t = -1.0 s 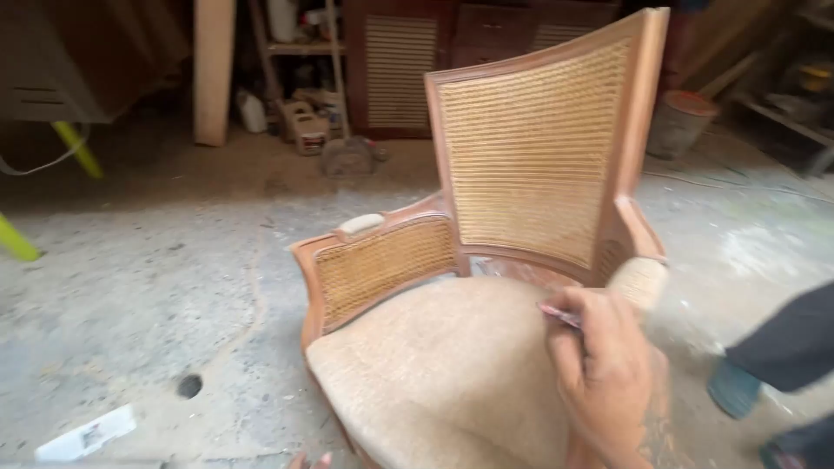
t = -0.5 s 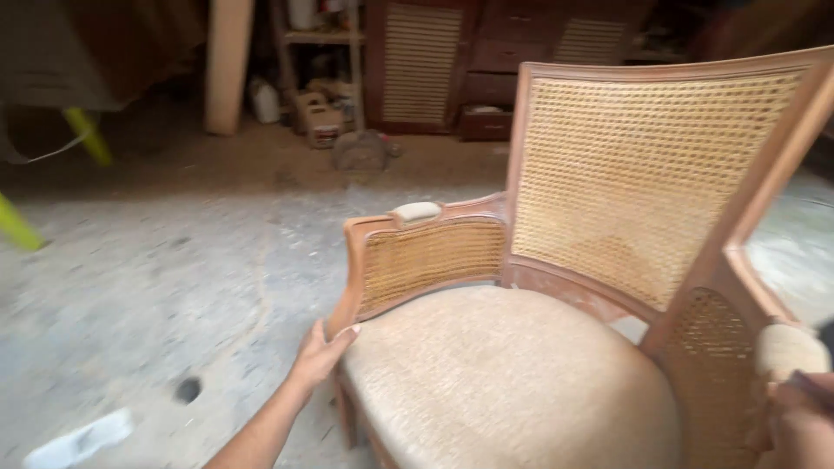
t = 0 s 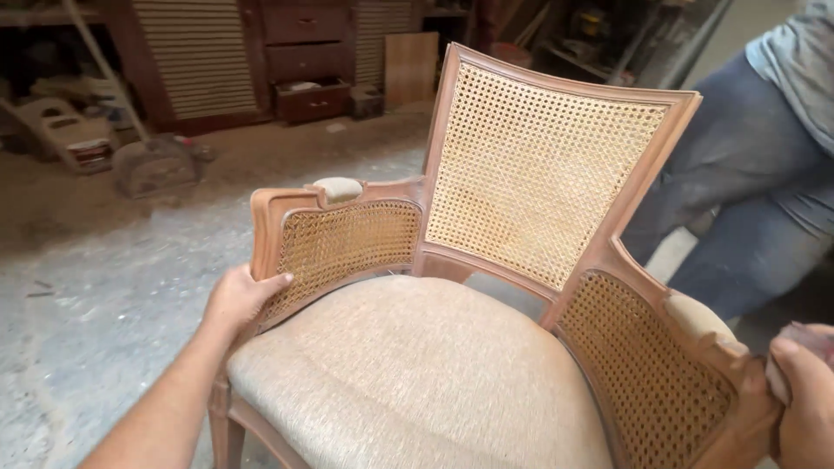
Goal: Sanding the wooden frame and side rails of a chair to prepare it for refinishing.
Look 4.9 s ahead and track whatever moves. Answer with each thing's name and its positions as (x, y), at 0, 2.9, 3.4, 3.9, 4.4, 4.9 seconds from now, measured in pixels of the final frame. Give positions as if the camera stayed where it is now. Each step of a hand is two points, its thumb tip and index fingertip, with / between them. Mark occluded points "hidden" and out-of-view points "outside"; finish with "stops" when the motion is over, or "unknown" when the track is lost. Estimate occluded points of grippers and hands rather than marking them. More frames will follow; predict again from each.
wooden cane-back armchair with beige seat: (459, 306) (396, 348) stops
folded piece of reddish sandpaper: (798, 354) (734, 360) outside outside outside outside
right hand: (781, 347)/(783, 340) (724, 353)/(718, 335) outside outside outside (614, 467)/outside

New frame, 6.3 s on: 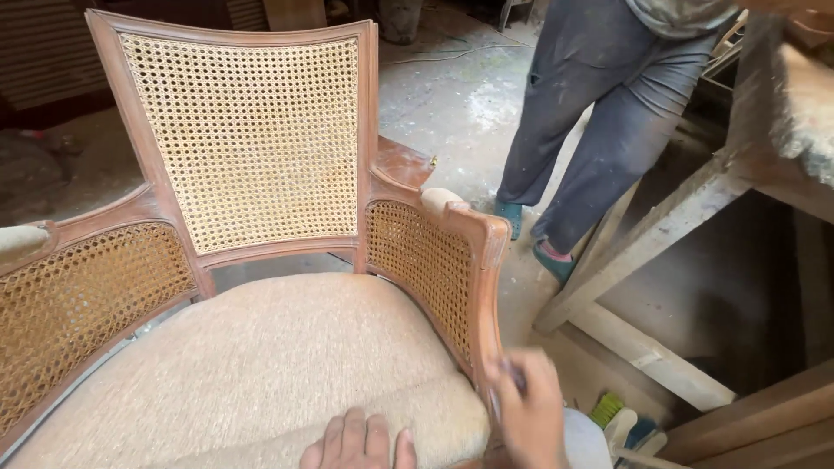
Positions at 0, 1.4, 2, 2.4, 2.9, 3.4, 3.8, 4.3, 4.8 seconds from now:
folded piece of reddish sandpaper: (511, 375) (509, 396) (513, 393) (516, 390) (524, 432) (538, 458) (529, 443) (515, 384) (497, 340)
left hand: (407, 431)/(379, 422) (404, 428)/(378, 423) (388, 390)/(369, 408) (392, 370)/(372, 389) (401, 401)/(386, 394) (406, 403)/(392, 385) (412, 394)/(396, 386) (409, 402)/(394, 384) (408, 413)/(394, 388)
right hand: (494, 368)/(498, 367) (488, 343)/(493, 338) (736, 349)/(742, 373) (514, 386)/(509, 376) (508, 406)/(510, 418) (531, 438)/(529, 440) (518, 416)/(520, 419) (501, 365)/(501, 373) (489, 339)/(497, 352)

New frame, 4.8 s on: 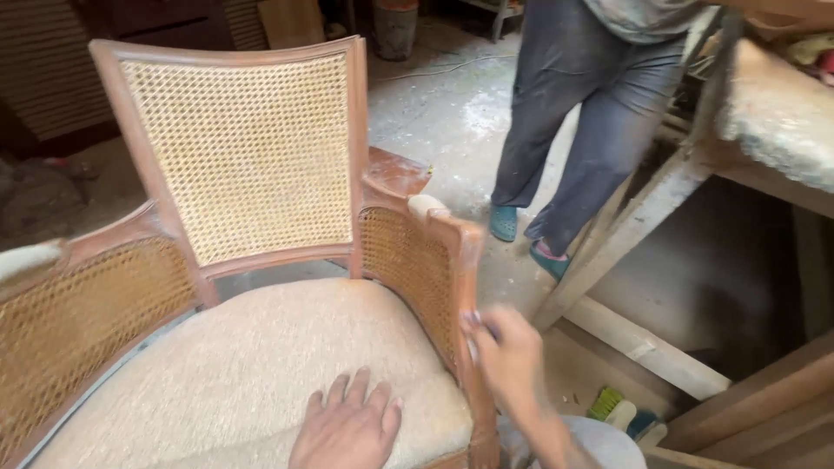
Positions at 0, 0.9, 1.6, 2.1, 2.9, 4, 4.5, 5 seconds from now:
folded piece of reddish sandpaper: (480, 331) (491, 333) (485, 272) (490, 296) (487, 270) (490, 246) (558, 324) (495, 267)
left hand: (397, 403)/(386, 383) (438, 321)/(438, 358) (440, 367)/(427, 374) unknown
right hand: (471, 331)/(479, 343) (476, 326)/(481, 327) (468, 270)/(481, 272) (471, 281)/(482, 291) (476, 268)/(487, 270) (475, 236)/(483, 243) (546, 320)/(561, 309) (479, 272)/(483, 261)

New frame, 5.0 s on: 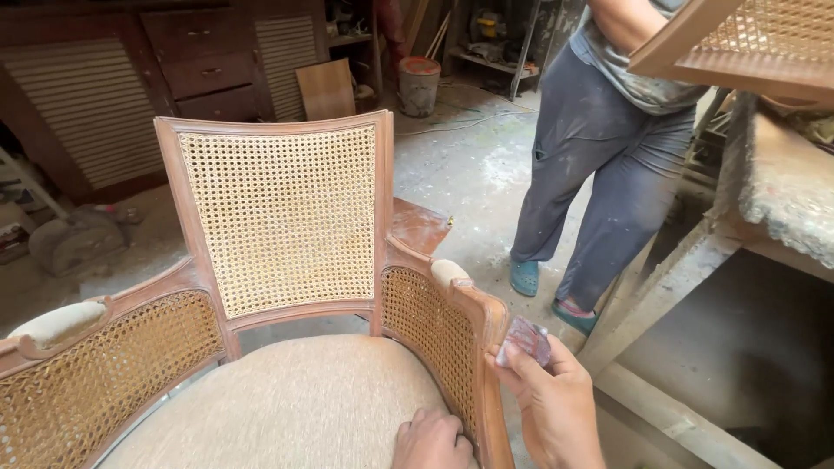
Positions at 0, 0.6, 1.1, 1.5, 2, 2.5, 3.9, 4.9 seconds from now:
folded piece of reddish sandpaper: (525, 344) (517, 320) (502, 316) (505, 307) (513, 315) (513, 306) (534, 309) (508, 379)
left hand: (458, 438)/(451, 444) (465, 443)/(458, 444) (471, 451)/(462, 447) (468, 454)/(462, 451) (465, 449)/(460, 454) stops
right hand: (509, 348)/(512, 336) (506, 328)/(508, 319) (510, 339)/(503, 326) (508, 331)/(505, 314) (510, 335)/(504, 319) (502, 314)/(504, 302) (513, 320)/(512, 310) (502, 372)/(497, 361)

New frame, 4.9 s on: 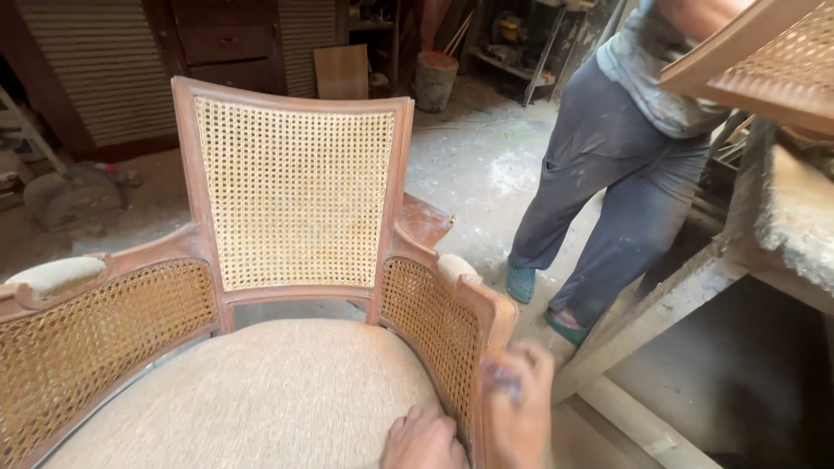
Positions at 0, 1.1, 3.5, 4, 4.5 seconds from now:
folded piece of reddish sandpaper: (506, 379) (516, 314) hidden hidden outside
right hand: (500, 372)/(496, 361) (494, 322)/(505, 301) unknown

